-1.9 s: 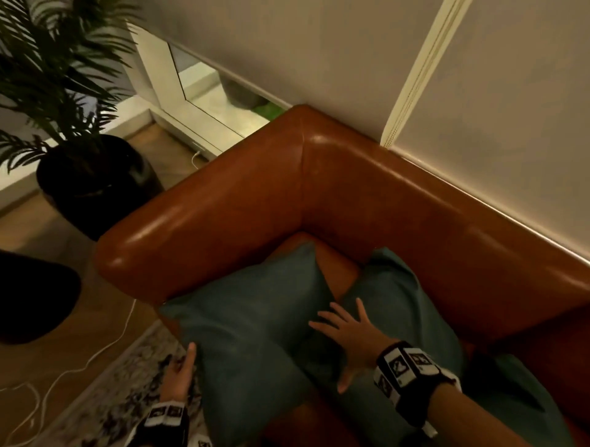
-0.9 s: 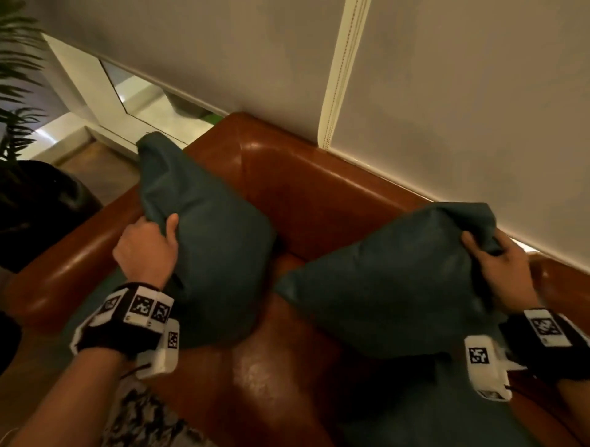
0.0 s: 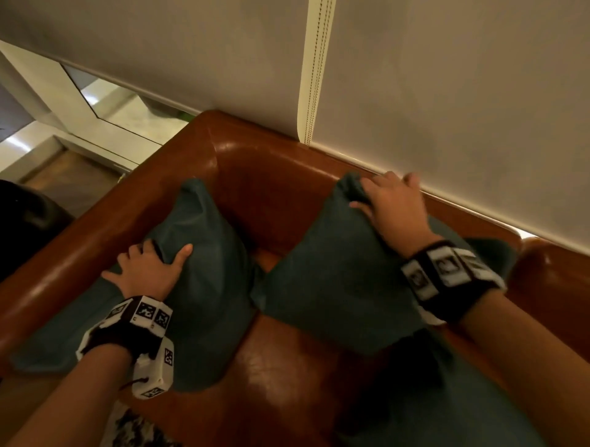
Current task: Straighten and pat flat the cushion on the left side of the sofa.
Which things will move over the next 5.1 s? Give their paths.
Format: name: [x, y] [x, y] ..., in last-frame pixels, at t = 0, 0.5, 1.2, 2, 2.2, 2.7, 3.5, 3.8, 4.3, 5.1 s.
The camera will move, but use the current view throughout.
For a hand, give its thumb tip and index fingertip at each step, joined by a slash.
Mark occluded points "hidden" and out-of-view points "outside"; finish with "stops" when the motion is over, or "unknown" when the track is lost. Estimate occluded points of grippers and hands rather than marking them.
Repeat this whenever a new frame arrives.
teal square cushion: [175, 295] [175, 301] [171, 303] [236, 313] [236, 313] hidden hidden hidden hidden hidden
teal square cushion: [360, 272] [345, 270] [377, 276] [341, 270] [341, 270] [341, 270] [341, 270] [341, 270] hidden hidden
teal square cushion: [433, 406] [433, 406] [433, 406] [433, 406] [433, 406] [460, 423] [531, 347] [512, 338] [490, 320] [491, 319]
left hand: [189, 244]/[149, 244] [187, 262]/[155, 249] [179, 266]/[148, 261] [392, 388]/[383, 391] [420, 393]/[411, 393] [515, 390]/[483, 392] outside outside outside outside
right hand: [348, 207]/[355, 183] [362, 264]/[370, 226] [389, 287]/[411, 236] outside outside outside outside outside outside outside

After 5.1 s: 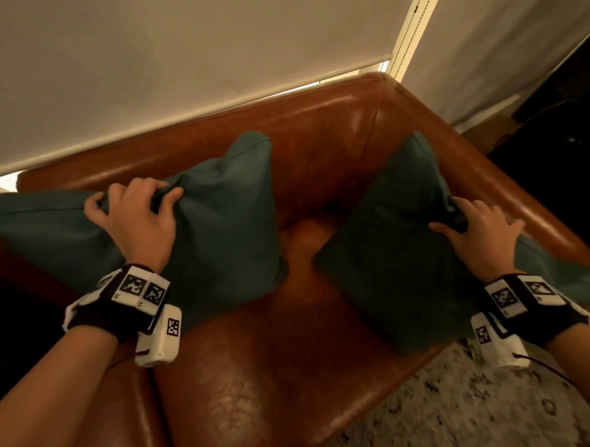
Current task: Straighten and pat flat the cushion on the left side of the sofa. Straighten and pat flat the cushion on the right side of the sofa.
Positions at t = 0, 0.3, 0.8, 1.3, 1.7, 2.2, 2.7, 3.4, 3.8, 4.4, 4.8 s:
teal square cushion: [180, 240] [207, 229] [210, 232] [292, 222] stops
teal square cushion: [419, 253] [418, 254] [427, 256] [458, 257] [454, 245] [430, 249] [435, 251] [428, 252] [429, 255] [424, 253] [431, 246]
left hand: [170, 183]/[161, 189] [225, 189]/[210, 167] [225, 190]/[220, 159] [392, 248]/[410, 206] [405, 265]/[435, 203] [346, 274]/[350, 222] [365, 256]/[369, 205] [385, 245]/[385, 202] [401, 228]/[390, 180] [408, 161]/[417, 154] [407, 152]/[409, 151]
right hand: [433, 224]/[455, 200] [412, 234]/[448, 192] [429, 237]/[453, 192] [468, 294]/[481, 283] [418, 302]/[466, 267] [391, 332]/[426, 317] [427, 317]/[465, 311] [426, 291]/[462, 281] [438, 284]/[478, 278] [515, 264]/[522, 273] [528, 271]/[529, 267]

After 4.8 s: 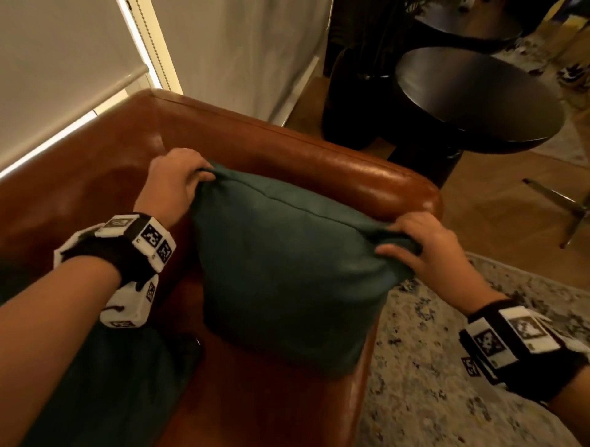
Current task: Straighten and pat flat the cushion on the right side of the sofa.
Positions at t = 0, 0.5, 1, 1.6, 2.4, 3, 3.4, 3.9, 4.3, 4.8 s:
teal square cushion: [290, 263] [284, 266] [285, 266] [283, 257] [284, 271] [291, 257] [284, 258] [290, 250] [288, 264] [287, 257]
left hand: [203, 173]/[206, 171] [257, 196]/[267, 174] [242, 167]/[249, 168] [204, 169]/[175, 143] [173, 206]/[211, 203] [190, 178]/[193, 171] [170, 181]/[170, 182] [190, 154]/[194, 156] [198, 169]/[209, 174] [275, 268]/[285, 215]
right hand: [379, 245]/[382, 230] [314, 240]/[337, 207] [373, 215]/[381, 211] [430, 259]/[435, 239] [396, 257]/[376, 248] [404, 254]/[404, 240] [431, 247]/[415, 252] [432, 223]/[431, 230] [280, 263]/[317, 176] [282, 309]/[286, 226]

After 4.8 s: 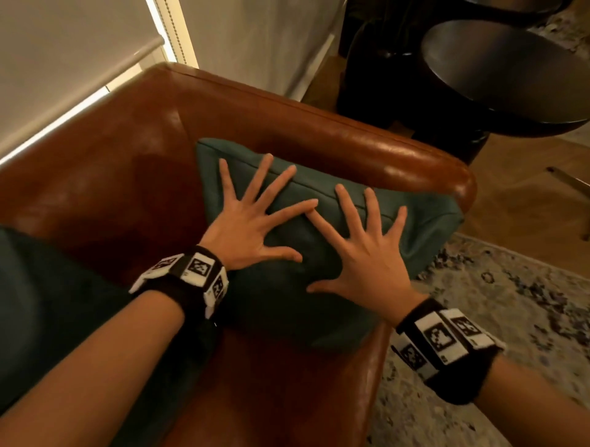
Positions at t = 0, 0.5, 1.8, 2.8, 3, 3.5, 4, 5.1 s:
teal square cushion: [313, 240] [322, 229] [312, 237] [321, 230] [326, 221] [325, 221] [312, 243] [315, 241]
left hand: [301, 252]/[312, 196] [283, 275]/[263, 218] [238, 143]/[256, 113] [257, 313]/[292, 259] [261, 298]/[300, 242] [276, 293]/[295, 250] [250, 139]/[257, 133] [251, 191]/[235, 145]
right hand: [307, 294]/[312, 208] [315, 322]/[283, 265] [372, 194]/[379, 170] [331, 361]/[288, 316] [349, 321]/[300, 290] [316, 347]/[289, 314] [371, 208]/[386, 198] [339, 266]/[347, 226]

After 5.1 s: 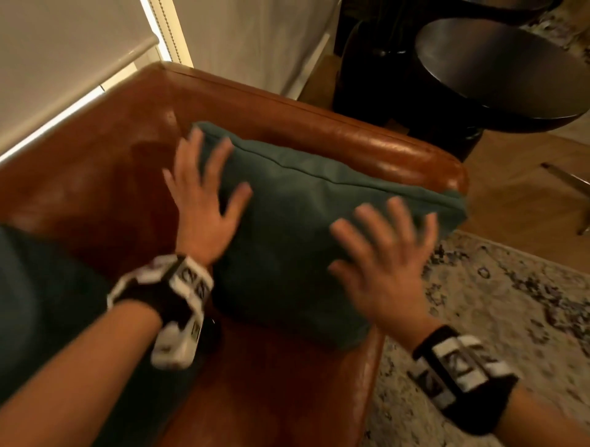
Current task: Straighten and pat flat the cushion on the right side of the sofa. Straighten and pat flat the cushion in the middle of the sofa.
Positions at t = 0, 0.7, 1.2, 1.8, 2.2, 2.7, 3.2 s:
teal square cushion: [309, 235] [314, 220] [306, 234] [304, 238] [299, 239] [83, 427] [83, 427]
left hand: [246, 187]/[229, 142] [282, 243]/[272, 187] [263, 142]/[271, 137] [287, 179]/[297, 153] [225, 125]/[228, 124] [269, 240]/[262, 202] [59, 409]/outside
right hand: [333, 259]/[340, 220] [301, 276]/[306, 219] [334, 175]/[342, 175] [312, 203]/[327, 170] [400, 190]/[413, 192] [294, 273]/[295, 218] [134, 400]/[48, 358]

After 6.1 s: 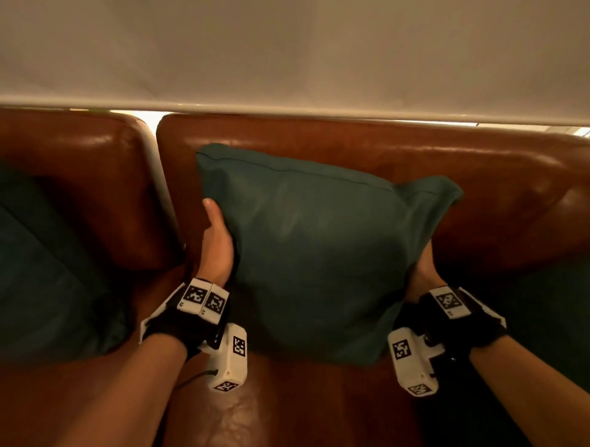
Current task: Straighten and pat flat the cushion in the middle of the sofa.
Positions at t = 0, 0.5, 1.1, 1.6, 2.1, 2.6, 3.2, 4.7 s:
teal square cushion: [318, 253] [315, 245] [314, 236] [320, 234] [316, 237] [314, 241] [314, 232] [311, 241]
left hand: [212, 196]/[236, 208] [197, 188]/[218, 200] [208, 132]/[216, 140] [277, 345]/[300, 277] [276, 322]/[298, 248] [295, 315]/[308, 270] [318, 214]/[319, 176] [201, 141]/[203, 132]
right hand: [409, 233]/[393, 226] [409, 209]/[390, 215] [440, 149]/[438, 161] [358, 351]/[313, 282] [343, 324]/[314, 246] [345, 339]/[308, 283] [316, 236]/[324, 192] [411, 173]/[423, 166]

